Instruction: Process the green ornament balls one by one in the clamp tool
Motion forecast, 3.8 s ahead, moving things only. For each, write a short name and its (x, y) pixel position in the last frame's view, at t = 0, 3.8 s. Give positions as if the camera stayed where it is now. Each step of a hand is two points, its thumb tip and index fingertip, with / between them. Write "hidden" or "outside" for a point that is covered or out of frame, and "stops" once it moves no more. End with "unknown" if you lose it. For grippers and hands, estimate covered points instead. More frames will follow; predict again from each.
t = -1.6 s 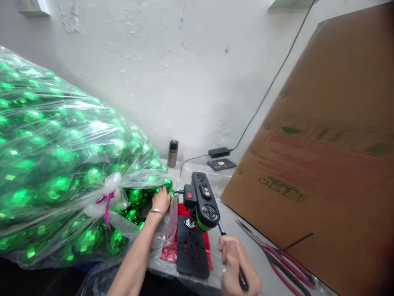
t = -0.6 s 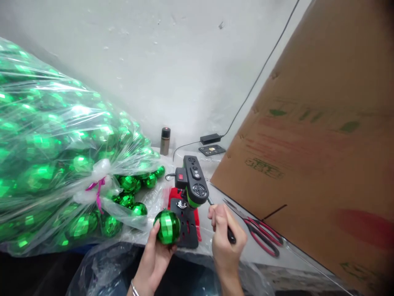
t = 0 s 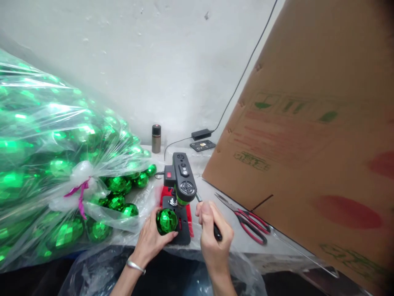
green faceted ornament ball: (167, 222) (156, 242)
left hand: (172, 231)/(163, 209) (141, 241)/(154, 226)
right hand: (204, 204)/(199, 224) (161, 262)/(169, 234)

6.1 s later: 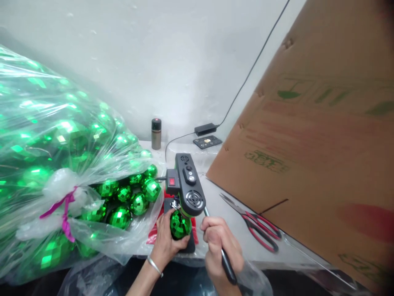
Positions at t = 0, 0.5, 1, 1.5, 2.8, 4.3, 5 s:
green faceted ornament ball: (151, 189) (151, 189) (151, 189) (151, 189) (154, 193) (163, 244) (174, 228)
left hand: (183, 234)/(173, 210) (182, 235)/(174, 212) (184, 234)/(174, 211) (184, 234)/(174, 211) (160, 198)/(155, 183) (147, 230)/(162, 226) (177, 234)/(166, 215)
right hand: (209, 229)/(202, 243) (211, 231)/(201, 243) (211, 231)/(201, 243) (211, 230)/(201, 245) (212, 220)/(200, 236) (213, 219)/(204, 240) (215, 217)/(206, 239)

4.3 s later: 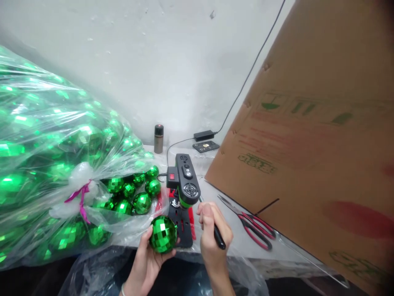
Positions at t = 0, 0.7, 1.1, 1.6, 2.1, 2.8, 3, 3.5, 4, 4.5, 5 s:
green faceted ornament ball: (163, 234) (174, 224) (179, 217) (178, 218) (164, 218) (176, 218) (177, 218) (175, 217) (173, 215) (176, 217) (175, 220)
left hand: (149, 223)/(162, 222) (176, 231)/(167, 213) (183, 226)/(177, 206) (182, 229)/(173, 206) (162, 217)/(158, 206) (180, 227)/(169, 207) (180, 230)/(171, 207) (180, 223)/(169, 204) (175, 218)/(167, 202) (180, 225)/(170, 205) (179, 232)/(170, 207)

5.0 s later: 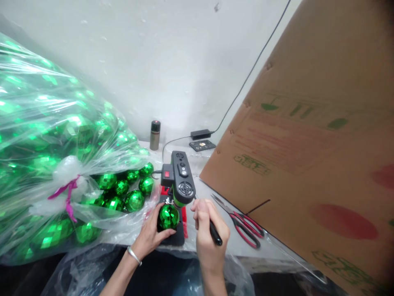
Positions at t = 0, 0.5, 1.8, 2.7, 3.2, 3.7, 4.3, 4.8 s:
green faceted ornament ball: (169, 218) (172, 220) (173, 220) (174, 220) (176, 219) (175, 220) (163, 258) hidden
black-handled press lever: (209, 224) (209, 225) (205, 232) (204, 231) (202, 228) (200, 225) (207, 226) (205, 228)
left hand: (171, 229)/(164, 204) (174, 230)/(166, 206) (176, 232)/(169, 207) (177, 234)/(170, 207) (178, 234)/(171, 206) (178, 234)/(171, 206) (167, 270)/(160, 239) (135, 202)/(143, 188)
right hand: (202, 202)/(193, 219) (202, 203)/(193, 218) (201, 214)/(190, 230) (199, 216)/(191, 232) unknown

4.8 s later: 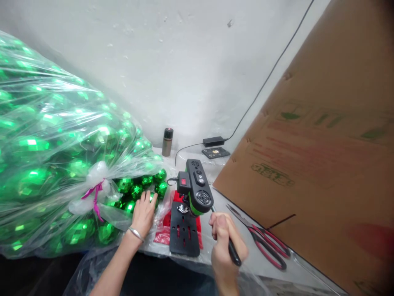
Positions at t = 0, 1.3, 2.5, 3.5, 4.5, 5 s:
green faceted ornament ball: (148, 201) (185, 229) (188, 227) (188, 226) (184, 229) hidden
green faceted ornament ball: (161, 190) (161, 190) (161, 190) (161, 190) (161, 190) (158, 197)
left hand: (149, 207)/(157, 194) (188, 238)/(178, 214) (189, 238)/(183, 213) (190, 237)/(184, 213) (187, 245)/(177, 217) (160, 202)/(156, 192)
right hand: (221, 216)/(212, 236) (222, 213)/(216, 232) (221, 225)/(209, 235) (221, 226)/(209, 238) (224, 210)/(215, 230) (221, 219)/(209, 233)

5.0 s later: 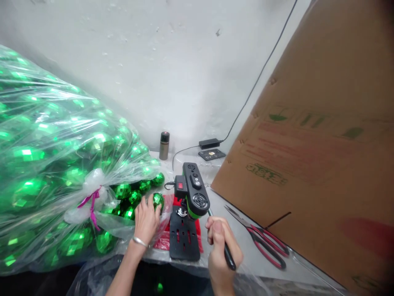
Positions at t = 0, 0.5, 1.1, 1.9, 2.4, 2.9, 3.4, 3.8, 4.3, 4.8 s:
green faceted ornament ball: (156, 202) (152, 214) (181, 232) (183, 230) (175, 221) (187, 228) stops
black-handled press lever: (222, 243) (225, 241) (228, 238) (229, 238) (229, 239) (229, 238) (223, 245) stops
left hand: (158, 207)/(154, 196) (154, 213)/(145, 199) (186, 242)/(175, 218) (188, 239)/(176, 218) (175, 217)/(170, 209) (192, 237)/(179, 215) (191, 241)/(180, 217) stops
right hand: (217, 221)/(207, 236) (220, 218)/(211, 239) (219, 214)/(211, 232) (220, 215)/(212, 234) (219, 214)/(211, 234) (219, 214)/(212, 232) (217, 227)/(206, 240) (218, 227)/(206, 236) (217, 227)/(206, 239) (222, 229)/(208, 245)

